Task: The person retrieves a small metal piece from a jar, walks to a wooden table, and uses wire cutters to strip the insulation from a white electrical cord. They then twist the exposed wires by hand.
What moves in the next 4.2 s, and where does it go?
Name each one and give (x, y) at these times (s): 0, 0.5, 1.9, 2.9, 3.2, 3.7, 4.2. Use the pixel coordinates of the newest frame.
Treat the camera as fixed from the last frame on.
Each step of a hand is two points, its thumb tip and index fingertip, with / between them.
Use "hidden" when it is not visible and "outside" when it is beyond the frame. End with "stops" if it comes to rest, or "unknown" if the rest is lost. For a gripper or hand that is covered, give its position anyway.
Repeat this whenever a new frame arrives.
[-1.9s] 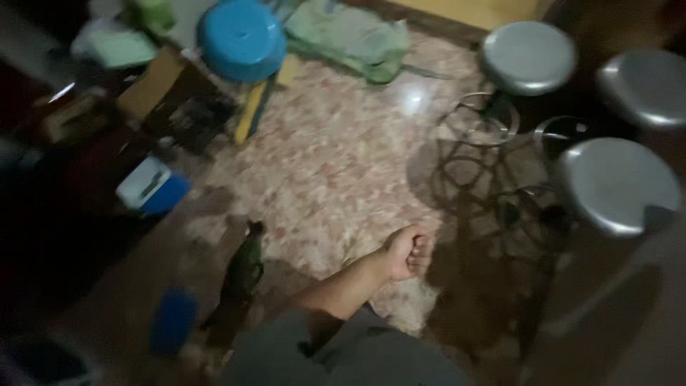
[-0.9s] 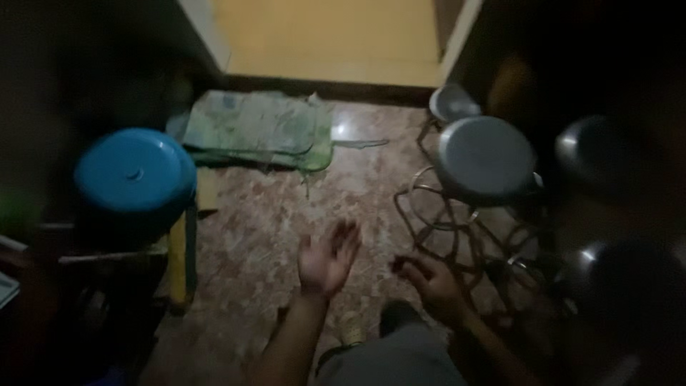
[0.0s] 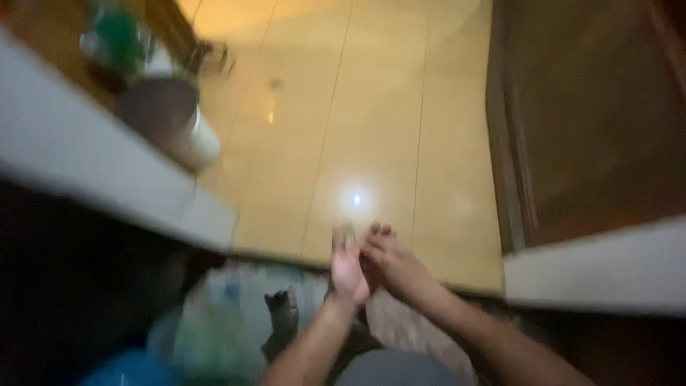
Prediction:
left hand: (339, 232)/(378, 224) outside outside outside outside outside outside
right hand: (372, 263)/(364, 247) outside outside outside outside outside outside

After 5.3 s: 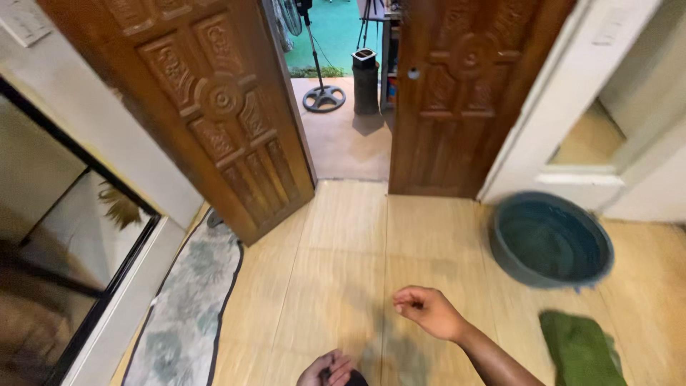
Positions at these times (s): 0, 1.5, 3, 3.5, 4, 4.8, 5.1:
left hand: (335, 339)/(345, 341) (341, 56)/(348, 56) (192, 54)/(194, 55) (141, 62)/(144, 64) (102, 47)/(105, 47) (112, 41)/(114, 42) (115, 36)/(116, 39)
right hand: (399, 309)/(397, 307) (357, 62)/(358, 66) (201, 34)/(199, 36) (147, 37)/(146, 39) (142, 45)/(144, 48) (144, 52)/(144, 54) (149, 57)/(148, 59)

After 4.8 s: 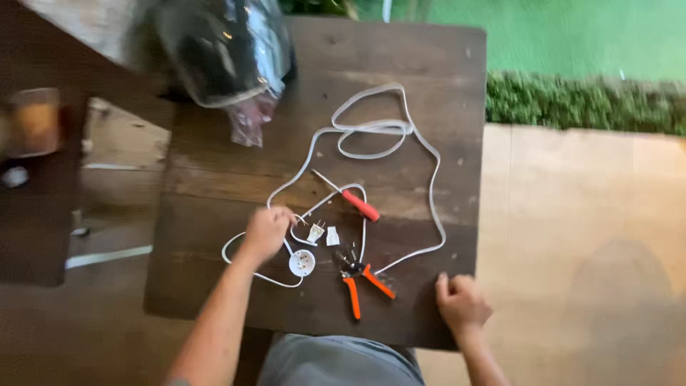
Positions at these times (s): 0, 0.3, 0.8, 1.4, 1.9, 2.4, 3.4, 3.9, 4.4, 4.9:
left hand: (286, 213)/(296, 217) (297, 197)/(301, 202) (276, 241)/(284, 240) (258, 236)/(269, 229) (265, 233)/(269, 233) (268, 256)/(264, 253) (265, 268)/(252, 270) (267, 262)/(264, 262) (269, 260)/(268, 256) (271, 262)/(268, 257)
right hand: (443, 272)/(452, 290) (450, 277)/(459, 299) (401, 263)/(413, 276) (347, 231)/(344, 211) (349, 228)/(345, 213) (280, 257)/(277, 250) (277, 263)/(272, 261) (282, 262)/(279, 261) stops

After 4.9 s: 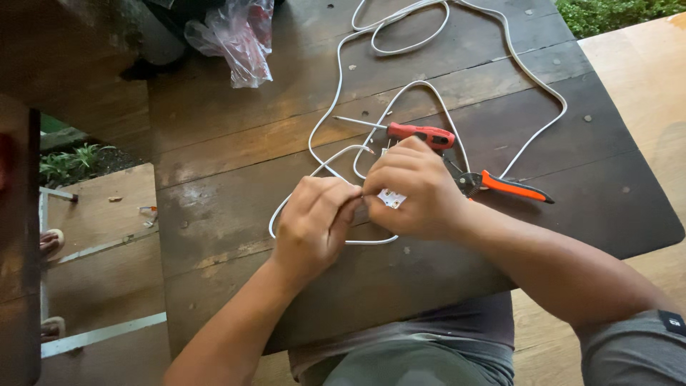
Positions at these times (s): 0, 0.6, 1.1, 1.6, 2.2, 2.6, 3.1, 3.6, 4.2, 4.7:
white electrical cord: (310, 140) (310, 140) (310, 140) (310, 140) (329, 116) (324, 136) (311, 135) stops
single small metal screw: (360, 194) (362, 194) (361, 197) (363, 198) (392, 131) (373, 152) (370, 152) (367, 169) (374, 153) (389, 201)
left hand: (357, 198)/(353, 185) (358, 203)/(358, 188) (357, 208)/(355, 193) (357, 201)/(361, 204) (355, 149)/(355, 141) (338, 160)/(335, 156) (349, 192)/(346, 186) (364, 179)/(360, 164) (346, 175)/(352, 168) (367, 204)/(382, 192)
right hand: (373, 196)/(371, 192) (374, 199)/(374, 193) (371, 199)/(372, 197) (374, 202)/(373, 199) (403, 134)/(406, 130) (384, 156)/(380, 150) (381, 161)/(380, 152) (377, 175)/(376, 166) (389, 157)/(385, 152) (413, 199)/(407, 198)

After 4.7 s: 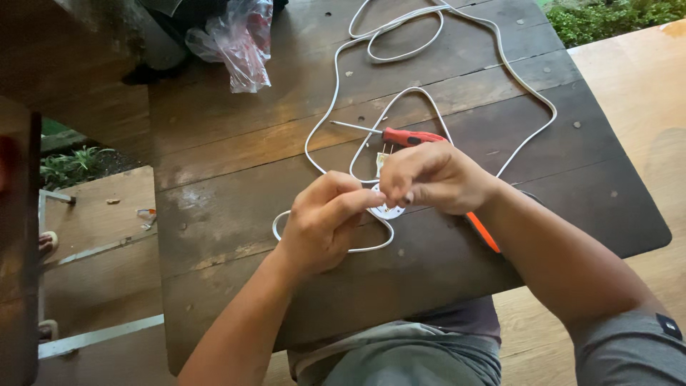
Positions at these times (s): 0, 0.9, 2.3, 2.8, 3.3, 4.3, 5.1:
left hand: (363, 208)/(377, 196) (380, 233)/(371, 204) (373, 206)/(356, 190) (348, 184)/(356, 170) (362, 184)/(360, 171) (370, 191)/(364, 184) (356, 206)/(356, 196)
right hand: (408, 203)/(402, 202) (392, 207)/(394, 204) (395, 172)/(396, 169) (387, 173)/(382, 155) (374, 195)/(375, 179) (380, 188)/(380, 180) (373, 196)/(373, 193)

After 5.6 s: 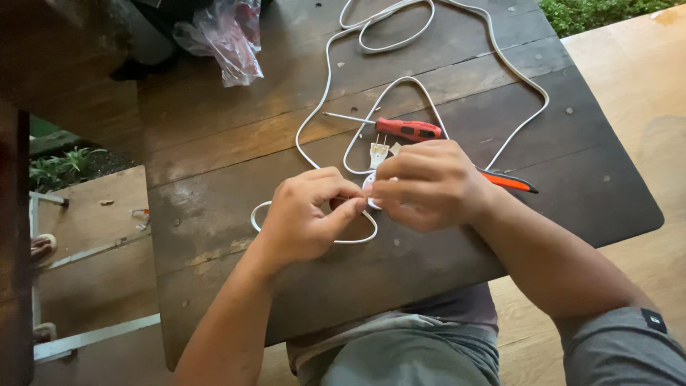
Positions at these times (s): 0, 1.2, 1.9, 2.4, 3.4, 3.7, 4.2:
left hand: (359, 204)/(361, 197) (359, 197)/(360, 194) (356, 194)/(353, 191) (360, 192)/(358, 189) (359, 192)/(359, 184) (357, 183)/(354, 179) (366, 195)/(362, 189)
right hand: (379, 199)/(376, 192) (378, 193)/(374, 181) (381, 185)/(376, 173) (372, 188)/(377, 181) (368, 185)/(373, 180) (378, 179)/(380, 166) (375, 189)/(380, 185)

